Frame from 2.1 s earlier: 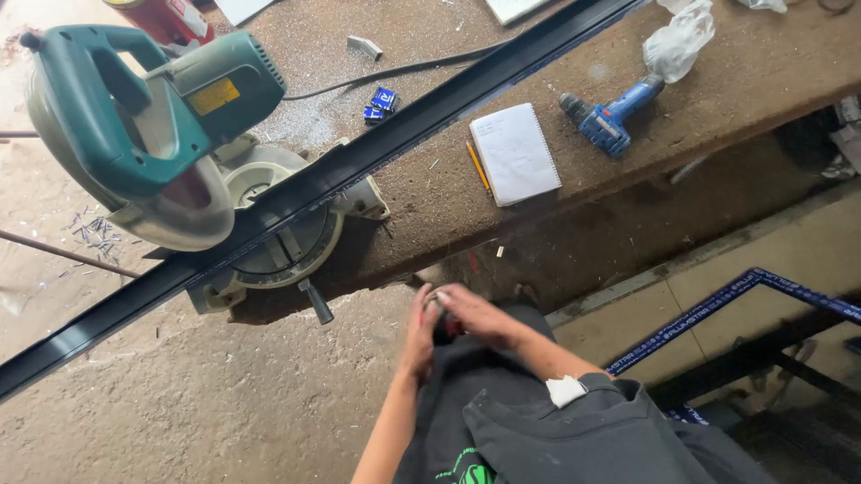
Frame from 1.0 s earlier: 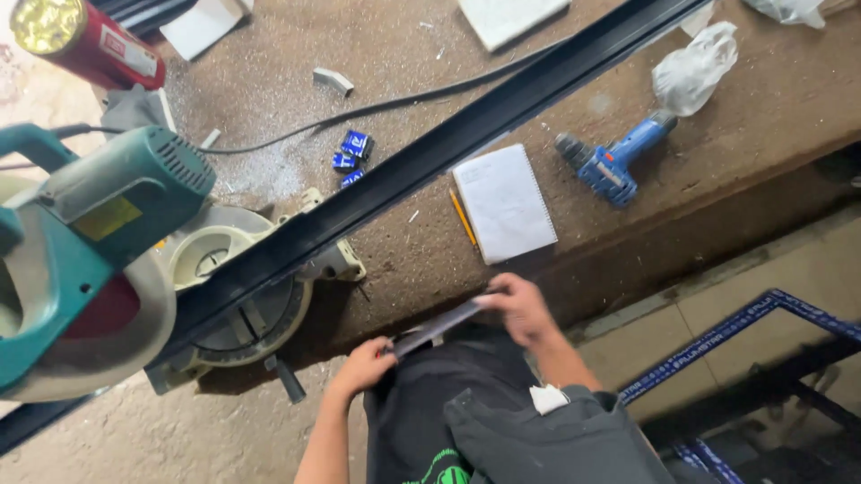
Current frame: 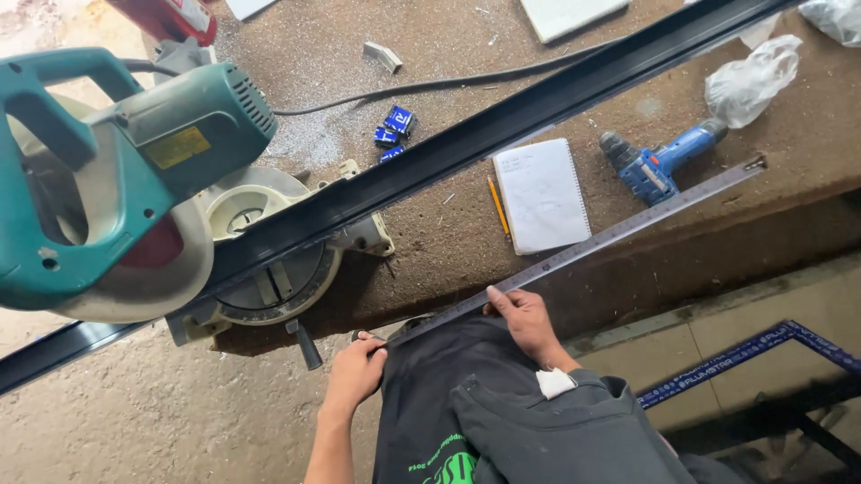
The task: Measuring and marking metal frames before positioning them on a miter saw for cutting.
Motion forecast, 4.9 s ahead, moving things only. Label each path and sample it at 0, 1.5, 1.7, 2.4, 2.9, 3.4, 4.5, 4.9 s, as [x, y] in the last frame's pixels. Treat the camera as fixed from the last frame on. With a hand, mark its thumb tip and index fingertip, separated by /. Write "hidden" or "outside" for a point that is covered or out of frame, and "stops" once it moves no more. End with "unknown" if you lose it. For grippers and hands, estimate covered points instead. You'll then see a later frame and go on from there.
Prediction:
red and black tape measure: [373, 358] [279, 349] [269, 334] [262, 333] [258, 321] [257, 310] [256, 300] [264, 298]
left hand: [382, 352]/[386, 347] [281, 329]/[281, 330] [266, 312]/[264, 315] [251, 308]/[246, 311] [249, 303]/[235, 300] [248, 294]/[229, 285] [262, 278]/[254, 270] [262, 276]/[261, 270]
right hand: [489, 290]/[486, 313] [636, 132]/[627, 144] [615, 117]/[603, 127] [594, 106]/[586, 120] [578, 109]/[573, 121] [581, 102]/[579, 122] [548, 137]/[543, 146] [441, 273]/[451, 259]

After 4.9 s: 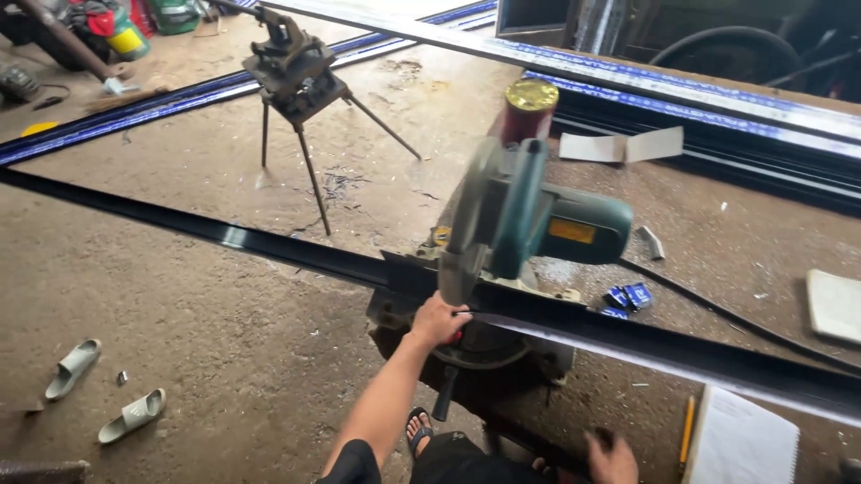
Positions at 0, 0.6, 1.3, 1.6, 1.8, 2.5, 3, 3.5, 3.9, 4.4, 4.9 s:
red and black tape measure: [455, 328] [448, 333] [449, 328] [446, 328] [446, 329] [389, 316] [385, 316] [397, 319] [415, 320] [403, 318] [388, 322]
left hand: [471, 314]/[466, 308] [471, 316]/[463, 311] [467, 316]/[471, 314] [471, 317]/[466, 316] [472, 317]/[467, 315] [411, 298]/[406, 293] [404, 296]/[401, 291] [417, 299]/[414, 295] [433, 301]/[430, 299] [426, 300]/[424, 294] [419, 309]/[424, 295]
right hand: [586, 432]/[599, 428] [541, 444]/[586, 421] [533, 444]/[583, 426] [536, 438]/[581, 427] [552, 379]/[565, 368] [516, 322]/[525, 318] [525, 331]/[529, 328] [545, 333]/[551, 332] [572, 338]/[569, 339] [646, 381]/[686, 410] [644, 387]/[633, 385]

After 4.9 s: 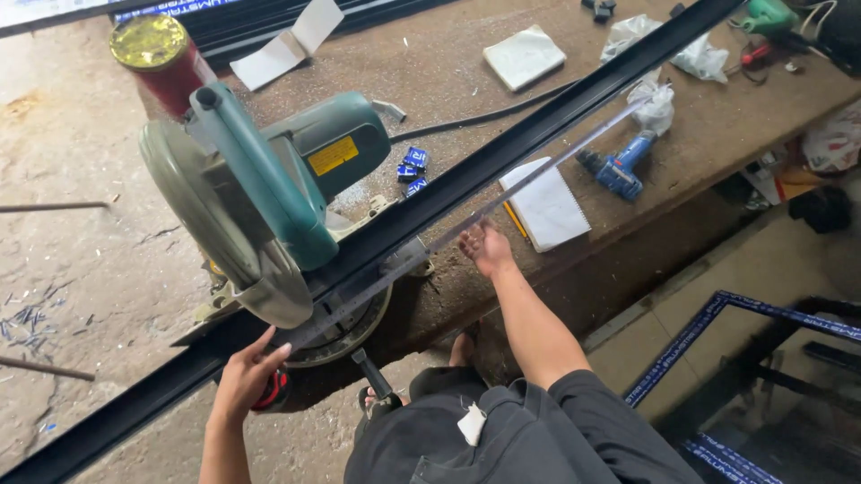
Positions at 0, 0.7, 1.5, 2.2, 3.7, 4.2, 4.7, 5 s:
red and black tape measure: [270, 387] [278, 381] [283, 366] [280, 362] [354, 421] [380, 416] [410, 409] [428, 398]
long black aluminum profile: [336, 276] [336, 276] [336, 276] [336, 276] [336, 276] [318, 270] [295, 284] [277, 289]
left hand: [286, 346]/[275, 328] [290, 341]/[288, 353] [284, 337]/[276, 336] [287, 324]/[277, 332] [372, 379]/[369, 387] [401, 390]/[400, 394] [425, 387]/[416, 387] [439, 374]/[428, 381]
right hand: [482, 216]/[475, 222] [510, 165]/[514, 175] [505, 169]/[511, 176] [458, 332]/[460, 329] [365, 268]/[371, 258] [379, 266]/[364, 239] stops

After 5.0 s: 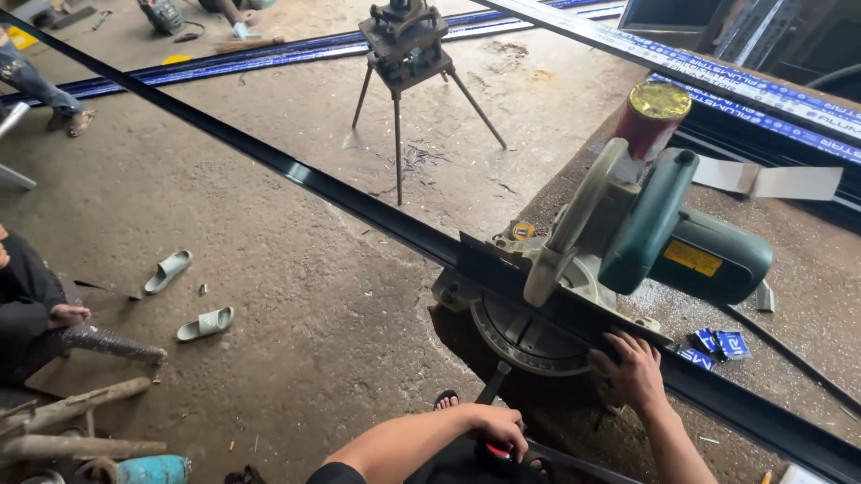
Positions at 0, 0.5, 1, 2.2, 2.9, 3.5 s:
red and black tape measure: [499, 453] [541, 471] [617, 434] [603, 428] stops
long black aluminum profile: [511, 285] [517, 291] [518, 291] [527, 303] [535, 309] [532, 312]
left hand: [523, 459]/[511, 449] [567, 467]/[548, 450] [624, 419]/[595, 396] [451, 279]/[451, 235] [456, 275]/[463, 233] [486, 293]/[496, 294]
right hand: [592, 354]/[604, 332] [591, 358]/[602, 336] [597, 372]/[599, 336] [601, 361]/[677, 362] [602, 356]/[687, 348] [599, 359]/[667, 360]

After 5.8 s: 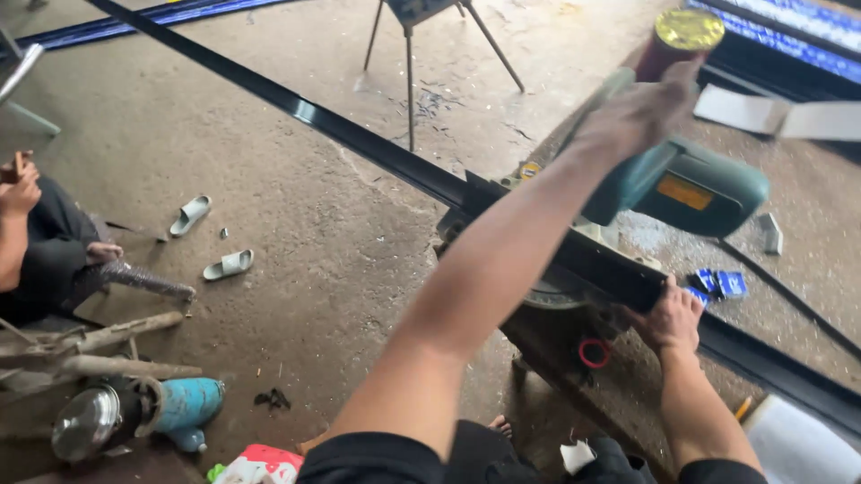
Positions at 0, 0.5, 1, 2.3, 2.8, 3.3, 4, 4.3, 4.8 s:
long black aluminum profile: [572, 262] [568, 260] [583, 255] [573, 259] [579, 264] [588, 263] [486, 203] [496, 204] [486, 203]
teal miter saw: [646, 168] [642, 178] [644, 177] [652, 189] [638, 204] [640, 207] [619, 228] [618, 227] [590, 229]
left hand: [695, 60]/[682, 102] [684, 115]/[695, 78] [685, 116]/[692, 92] [671, 124]/[649, 195] [644, 167]/[610, 232] [642, 186]/[609, 245] [594, 237]/[567, 238] [593, 247]/[568, 256] [567, 261]/[566, 273]

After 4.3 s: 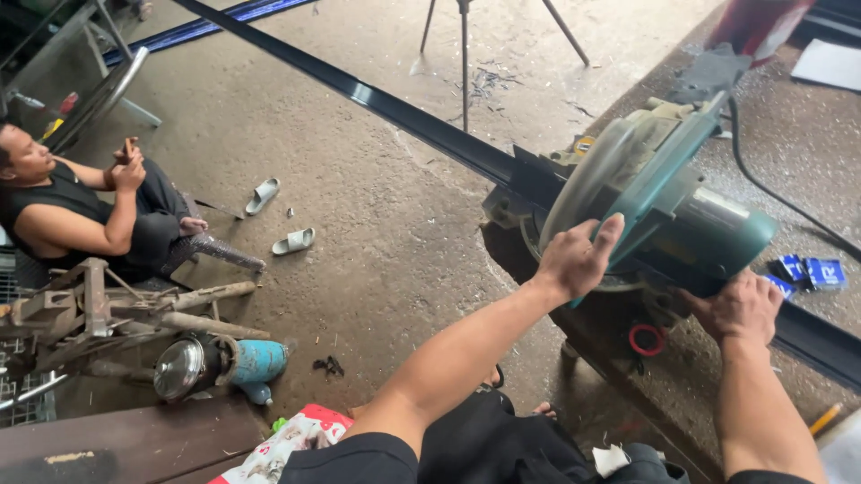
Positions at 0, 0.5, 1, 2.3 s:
long black aluminum profile: [535, 181] [524, 180] [531, 178] [626, 229]
teal miter saw: [659, 202] [639, 203] [642, 206] [739, 111]
left hand: [617, 219]/[599, 232] [594, 236]/[597, 250] [590, 237]/[592, 272] outside/[800, 11]
right hand: [675, 290]/[737, 280] [666, 292]/[732, 259] [668, 289]/[733, 255] [670, 301]/[724, 278]

